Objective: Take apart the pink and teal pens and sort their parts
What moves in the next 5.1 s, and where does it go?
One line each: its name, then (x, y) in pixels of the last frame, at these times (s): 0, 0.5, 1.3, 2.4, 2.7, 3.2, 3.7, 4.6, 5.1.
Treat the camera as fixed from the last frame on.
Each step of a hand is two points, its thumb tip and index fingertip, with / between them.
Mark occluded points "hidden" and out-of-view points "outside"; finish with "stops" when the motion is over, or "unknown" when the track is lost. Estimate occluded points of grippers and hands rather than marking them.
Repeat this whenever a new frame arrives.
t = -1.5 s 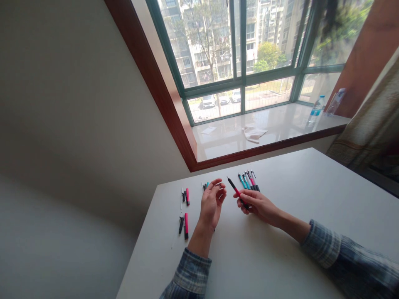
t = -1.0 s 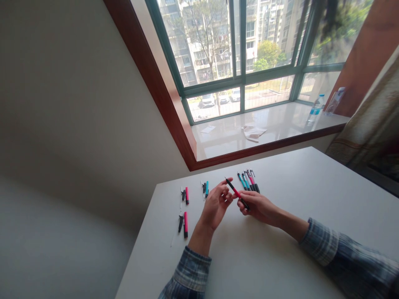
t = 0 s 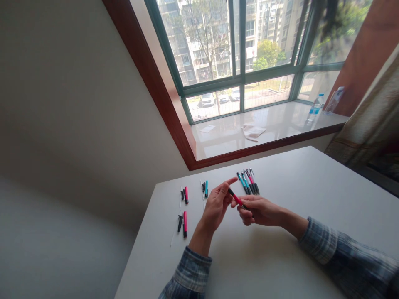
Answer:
pink and black pen barrel: (238, 200) (239, 201) (240, 199) (237, 197) (239, 195) (237, 197) (238, 195) (254, 186) (253, 189)
black rubber pen grip: (231, 192) (232, 191) (232, 189) (230, 187) (234, 182) (230, 186) (229, 183) (233, 189) (228, 187)
left hand: (228, 183)/(237, 178) (229, 186)/(238, 187) (230, 186)/(237, 183) (233, 185)/(229, 190) (229, 182)/(233, 176) (234, 186)/(231, 189) (232, 184)/(236, 184) (241, 189)/(240, 198) (243, 194)/(243, 191)
right hand: (241, 199)/(235, 206) (242, 201)/(239, 209) (242, 198)/(239, 205) (237, 197)/(237, 205) (240, 194)/(233, 198) (237, 199)/(235, 204) (238, 196)/(233, 195) (240, 189)/(240, 189) (241, 188)/(241, 189)

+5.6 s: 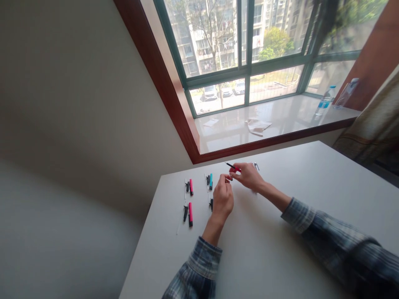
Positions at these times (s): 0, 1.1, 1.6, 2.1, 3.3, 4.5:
pink and black pen barrel: (238, 170) (231, 173) (234, 167) (233, 171) (246, 188) (245, 186)
thin black pen front tube: (231, 166) (222, 171) (226, 164) (225, 170) (237, 177) (237, 177)
left hand: (228, 183)/(232, 181) (229, 179)/(216, 167) (221, 181)/(214, 169) (223, 181)/(218, 171) (238, 176)/(244, 176) (240, 177)/(238, 176)
right hand: (232, 173)/(232, 174) (226, 185)/(226, 184) (227, 169)/(227, 171) (230, 173)/(226, 172) (246, 185)/(251, 196) (245, 186)/(241, 190)

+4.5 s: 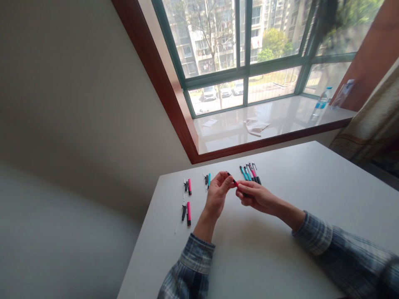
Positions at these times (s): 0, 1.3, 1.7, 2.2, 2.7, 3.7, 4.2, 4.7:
pink and black pen barrel: (239, 186) (239, 186) (239, 186) (240, 186) (242, 191) (250, 189) (247, 193) (244, 195)
thin black pen front tube: (231, 177) (230, 175) (228, 176) (232, 175) (223, 171) hidden hidden hidden
thin white ink refill: hidden hidden hidden hidden (231, 180) (240, 170) (238, 172) (239, 174)
left hand: (233, 177)/(232, 176) (234, 178)/(235, 177) (235, 177)/(230, 181) (235, 177)/(237, 175) (226, 172)/(226, 172) (236, 180)/(236, 183) (234, 176)/(236, 176) (233, 179)/(239, 179)
right hand: (238, 186)/(235, 189) (238, 185)/(234, 186) (237, 187)/(232, 185) (239, 183)/(235, 184) (237, 189)/(234, 188) (243, 177)/(241, 178) (241, 179)/(238, 180) (241, 180)/(239, 182)

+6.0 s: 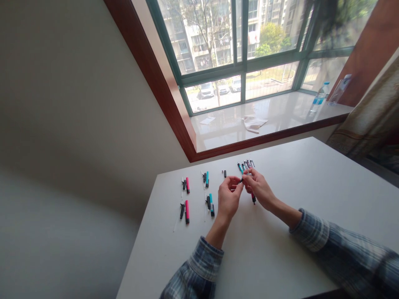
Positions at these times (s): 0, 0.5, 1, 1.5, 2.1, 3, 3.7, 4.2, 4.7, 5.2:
black rubber pen grip: (225, 174) (225, 174) (226, 174) (223, 171) (228, 174) (230, 177) (231, 180) (232, 181) stops
thin black pen front tube: (241, 180) (239, 175) (239, 173) (239, 167) (235, 173) (233, 178) (234, 181) (234, 182) stops
thin white ink refill: (247, 169) (252, 167) (253, 167) (256, 164) (253, 168) (248, 171) (247, 173) stops
left hand: (244, 182)/(241, 181) (218, 179)/(220, 170) (223, 176)/(226, 171) (230, 171)/(224, 168) (225, 174)/(226, 170) (230, 178)/(226, 173) (231, 181)/(227, 178) (233, 183)/(229, 180) stops
right hand: (241, 175)/(244, 176) (244, 172)/(245, 174) (245, 171)/(246, 172) (246, 168)/(247, 170) (241, 172)/(242, 173) (237, 178)/(234, 178) (237, 182)/(234, 182) (237, 183)/(234, 184) (237, 184)/(235, 185) (237, 184)/(236, 186)

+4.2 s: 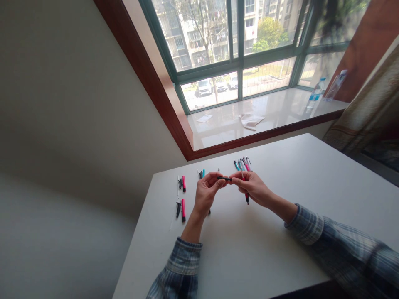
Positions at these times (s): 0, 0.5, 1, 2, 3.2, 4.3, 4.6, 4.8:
pink and black pen barrel: (247, 194) (247, 196) (246, 196) (247, 197) (241, 180) hidden hidden hidden
black rubber pen grip: (226, 179) (225, 180) (225, 180) (225, 178) (222, 175) (222, 168) stops
thin black pen front tube: (228, 179) (228, 180) (227, 181) (227, 178) (222, 175) (222, 168) stops
left hand: (227, 180)/(224, 178) (227, 180)/(224, 178) (228, 181)/(225, 179) (226, 179)/(224, 176) (209, 168)/(209, 167) (206, 171)/(207, 169) (209, 172)/(210, 170) (210, 174)/(211, 171)
right hand: (231, 180)/(229, 181) (231, 181)/(230, 182) (231, 181)/(231, 184) (231, 179)/(229, 185) (227, 181)/(228, 182) (228, 173)/(227, 176) (226, 172)/(226, 174) (224, 173)/(224, 173)

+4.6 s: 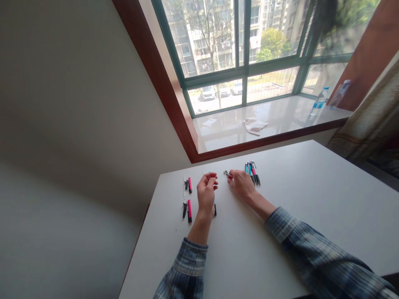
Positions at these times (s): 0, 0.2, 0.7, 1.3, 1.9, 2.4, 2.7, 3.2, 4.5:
pink and black pen barrel: hidden hidden (236, 185) (230, 186) (228, 192) (221, 194) (224, 195) stops
thin white ink refill: hidden hidden (234, 170) (230, 174) (224, 176) (219, 178) (223, 179) stops
left hand: (216, 178)/(216, 176) (216, 179)/(217, 177) (240, 188)/(238, 185) (230, 181)/(234, 188) (231, 184)/(234, 185) (223, 186)/(225, 185) (226, 187)/(228, 186) stops
right hand: (230, 177)/(230, 179) (228, 178)/(228, 179) (233, 170)/(226, 174) (227, 176)/(222, 178) (229, 176)/(227, 177) (234, 174)/(237, 176) (233, 176)/(237, 178) (235, 176)/(237, 181) (224, 178)/(225, 182)

